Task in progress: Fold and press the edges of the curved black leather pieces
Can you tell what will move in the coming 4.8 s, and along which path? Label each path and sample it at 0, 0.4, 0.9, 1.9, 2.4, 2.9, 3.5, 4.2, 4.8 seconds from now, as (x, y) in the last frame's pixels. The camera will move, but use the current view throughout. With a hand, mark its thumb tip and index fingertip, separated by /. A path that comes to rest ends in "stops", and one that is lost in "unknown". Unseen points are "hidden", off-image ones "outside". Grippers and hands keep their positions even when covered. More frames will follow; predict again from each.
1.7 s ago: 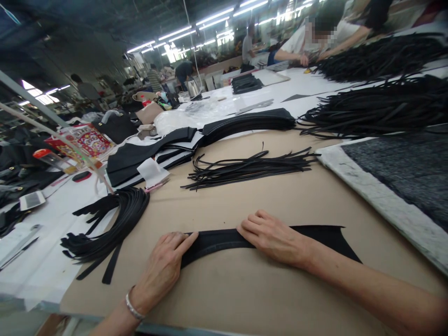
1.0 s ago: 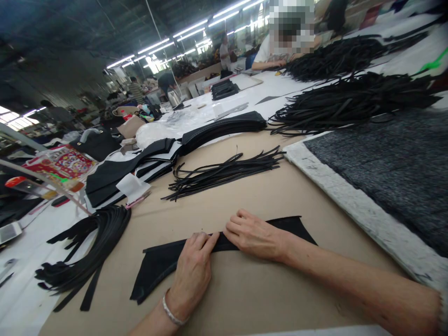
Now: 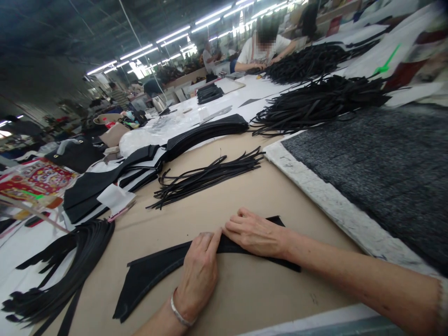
left hand: (209, 250)/(225, 229) (215, 248)/(230, 229) (217, 247)/(237, 229) (234, 243)/(252, 221) (236, 243)/(250, 221) (206, 259)/(209, 239) (169, 259)/(174, 248) (113, 277)/(119, 269) (128, 300)/(135, 282)
right hand: (232, 235)/(232, 236) (251, 229)/(252, 230) (266, 226)/(264, 226) (298, 212)/(268, 207) (288, 222)/(261, 212) (285, 232)/(253, 225) (220, 240)/(192, 235) (209, 246)/(184, 243) (178, 249)/(179, 247)

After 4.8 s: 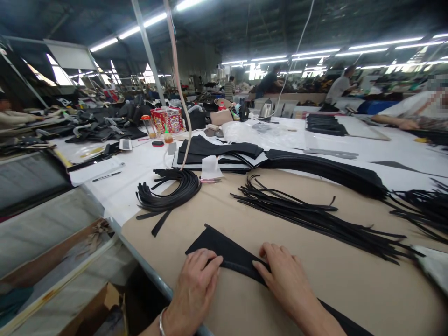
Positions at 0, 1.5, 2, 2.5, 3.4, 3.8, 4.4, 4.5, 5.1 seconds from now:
curved black leather piece: (259, 268) (259, 268) (259, 268) (259, 268) (252, 261) (252, 260) (252, 261) (252, 261) (253, 265)
pink thread snips: (210, 181) (209, 180) (226, 206) (211, 226) (213, 216) (215, 217) (212, 220) (212, 221) (212, 224)
left hand: (213, 266)/(222, 256) (207, 184)/(203, 185) (199, 230)/(201, 229) (196, 244)/(193, 237) (201, 229)/(202, 232) (202, 229)/(209, 227) (204, 234)/(211, 233) (205, 236)/(212, 234) (206, 238)/(211, 239)
right hand: (259, 262)/(260, 261) (229, 222)/(228, 219) (213, 213)/(212, 214) (212, 234)/(211, 234) (206, 214)/(210, 227) (209, 216)/(211, 218) (204, 222)/(211, 222) (204, 222)/(212, 222) (205, 226)/(214, 226)

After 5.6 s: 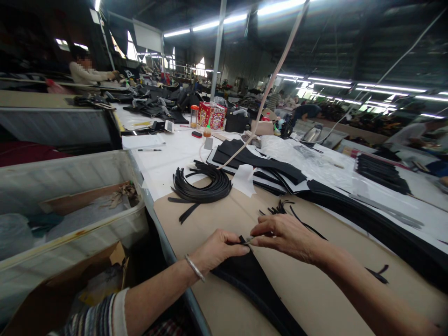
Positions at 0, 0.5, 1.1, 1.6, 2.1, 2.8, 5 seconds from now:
curved black leather piece: (264, 294) (265, 296) (266, 298) (266, 298) (271, 304) (271, 304) (335, 298)
pink thread snips: (252, 240) (253, 240) (252, 240) (252, 240) (281, 243) (296, 262) (296, 262)
left hand: (252, 252)/(245, 258) (252, 251)/(242, 260) (253, 252)/(240, 259) (253, 253)/(242, 260) (227, 236)/(230, 241) (223, 260)/(233, 245) (312, 259)/(307, 252)
right hand: (250, 241)/(254, 243) (251, 241)/(254, 243) (251, 240)/(253, 244) (250, 238)/(255, 243) (284, 241)/(281, 244) (298, 327)/(292, 302) outside

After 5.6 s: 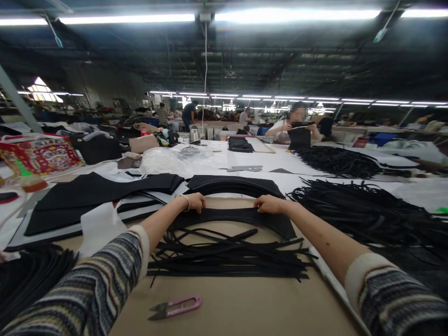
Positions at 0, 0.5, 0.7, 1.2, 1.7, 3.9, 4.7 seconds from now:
curved black leather piece: (230, 215) (221, 215) (223, 214) (228, 216) (240, 214) stops
bundle of thin black strips: (227, 259) (225, 266) (229, 294) (229, 288) stops
left hand: (208, 208)/(205, 206) (239, 290)/(241, 258) (224, 318)/(233, 273) (227, 222)/(224, 211) (226, 221)/(224, 212) unknown
right hand: (254, 210)/(256, 209) (259, 218)/(254, 209) (261, 214)/(252, 207) (231, 221)/(230, 212) (240, 221)/(239, 211) unknown

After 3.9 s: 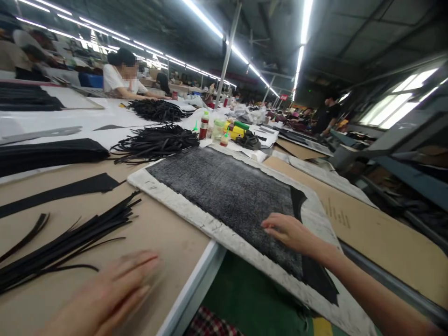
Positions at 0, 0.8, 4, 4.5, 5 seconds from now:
curved black leather piece with glued edge: (300, 224) (300, 224) outside outside outside
right hand: (265, 228)/(261, 229) (329, 279)/(328, 261) unknown

